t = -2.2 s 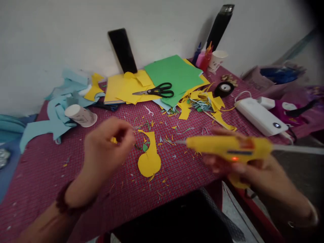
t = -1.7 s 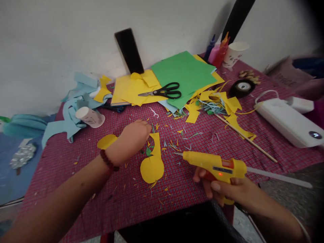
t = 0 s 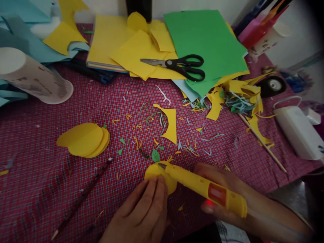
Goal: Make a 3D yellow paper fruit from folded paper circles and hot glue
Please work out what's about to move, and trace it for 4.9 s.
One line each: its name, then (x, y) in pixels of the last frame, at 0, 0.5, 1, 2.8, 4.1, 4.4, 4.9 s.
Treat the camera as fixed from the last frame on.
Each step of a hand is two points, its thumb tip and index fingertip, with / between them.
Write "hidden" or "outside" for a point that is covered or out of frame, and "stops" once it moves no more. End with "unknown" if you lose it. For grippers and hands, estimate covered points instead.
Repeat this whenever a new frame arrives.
yellow hot glue gun: (208, 189) (209, 190) (207, 191) hidden (215, 188) (214, 189) (217, 189)

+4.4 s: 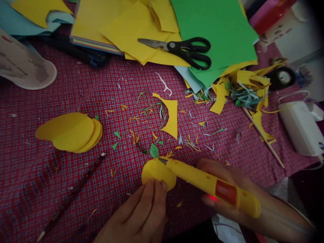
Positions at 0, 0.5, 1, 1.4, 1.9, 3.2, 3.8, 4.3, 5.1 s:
yellow hot glue gun: (217, 187) (220, 186) (254, 199) (254, 161) (267, 153) stops
green paper leaf: (154, 151) (154, 151) (154, 151) (154, 151) (154, 150) (161, 153) (161, 148) (161, 151) (160, 151)
left hand: (160, 212)/(165, 192) (159, 213)/(165, 193) (164, 223)/(166, 198) (164, 228)/(163, 202) (160, 228)/(164, 203) (160, 226)/(164, 201) (161, 219)/(165, 200) (161, 218)/(165, 200) (161, 222)/(164, 202)
right hand: (198, 198)/(200, 191) (202, 194)/(206, 191) (237, 181)/(227, 172) (263, 167)/(259, 154) (157, 152)/(146, 149) (164, 156)/(158, 159) stops

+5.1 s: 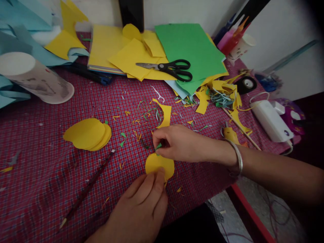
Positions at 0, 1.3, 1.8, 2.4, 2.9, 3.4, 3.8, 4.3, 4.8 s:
small green paper stem: (145, 144) (145, 144) (145, 144) (145, 144) (142, 148) (144, 172) (147, 167) (159, 174) (157, 152)
left hand: (164, 202)/(166, 189) (163, 202)/(166, 188) (162, 203)/(166, 189) (165, 203)/(166, 190) (151, 195)/(158, 191) (144, 177)/(140, 192) (141, 176)/(141, 189) (142, 184)/(149, 183) (162, 198)/(168, 185)
right hand: (161, 149)/(158, 151) (168, 140)/(163, 143) (165, 148)/(159, 152) (163, 140)/(161, 145) (145, 147)/(145, 152) (154, 168)/(147, 172) (156, 174)/(145, 165) (155, 179)/(153, 184) (158, 148)/(157, 150)

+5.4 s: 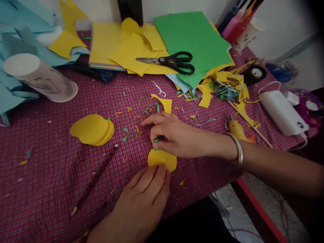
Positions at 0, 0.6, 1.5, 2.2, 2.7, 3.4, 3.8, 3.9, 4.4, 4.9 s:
left hand: (163, 189)/(170, 175) (160, 182)/(164, 173) (160, 181)/(163, 172) (160, 178)/(163, 170) (164, 179)/(164, 171) (162, 182)/(163, 170) (163, 182)/(164, 170) (162, 187)/(165, 170) (161, 187)/(164, 170) (159, 183)/(163, 170)
right hand: (156, 143)/(157, 147) (154, 143)/(157, 147) (154, 143)/(158, 147) (153, 137)/(147, 137) (170, 156)/(159, 153) (169, 155)/(158, 150) (169, 157)/(158, 154) (168, 157)/(158, 153) (169, 159)/(157, 153) (167, 157)/(160, 154)

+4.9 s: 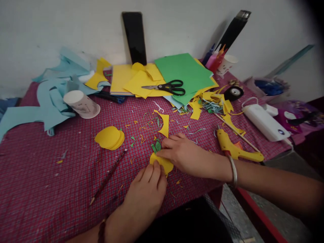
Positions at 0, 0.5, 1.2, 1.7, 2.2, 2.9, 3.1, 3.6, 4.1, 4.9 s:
yellow paper circle (fruit base): (161, 162) (161, 162) (161, 162) (170, 159) (190, 196) (188, 205) (179, 202) (182, 195) (194, 204) (190, 201)
green paper leaf: (158, 146) (158, 146) (158, 146) (170, 139) (178, 170) (173, 177) (174, 168) (173, 167) (184, 173) (174, 178)
small green paper stem: (154, 148) (154, 148) (154, 148) (164, 140) (172, 163) (168, 169) (163, 171) (165, 169) (175, 173) hidden
left hand: (159, 182)/(163, 171) (158, 182)/(164, 172) (155, 170)/(150, 159) (177, 173)/(158, 148) (196, 232)/(191, 208) outside/(178, 210) outside/(172, 197) (188, 210)/(178, 191) (192, 204)/(193, 194) (200, 211)/(189, 201)
right hand: (166, 159)/(160, 158) (154, 149)/(156, 151) (189, 173)/(180, 164) (196, 171)/(187, 158) (221, 231)/(215, 226) (202, 232)/(203, 239) (205, 226)/(199, 217) (217, 209)/(201, 205) (223, 219)/(212, 215) (213, 211)/(206, 200)

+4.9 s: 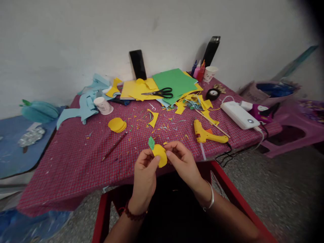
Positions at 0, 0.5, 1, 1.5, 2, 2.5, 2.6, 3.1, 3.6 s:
yellow paper circle (fruit base): (159, 156) (146, 145) (112, 151) (145, 143) stops
green paper leaf: (151, 143) (142, 133) (104, 137) (142, 132) stops
creased yellow paper circle: (116, 124) (116, 124) (116, 124) (116, 124) (116, 124) (125, 130) (136, 139) (151, 160) (162, 159)
left hand: (160, 155)/(157, 153) (145, 145)/(138, 146) (113, 147)/(105, 151) (144, 143)/(141, 144) (124, 135)/(122, 140) (116, 123)/(113, 126) (127, 130)/(124, 134) (144, 147)/(148, 157) (147, 162)/(144, 159)
right hand: (166, 152)/(165, 150) (168, 143)/(167, 145) (166, 147)/(171, 157) unknown

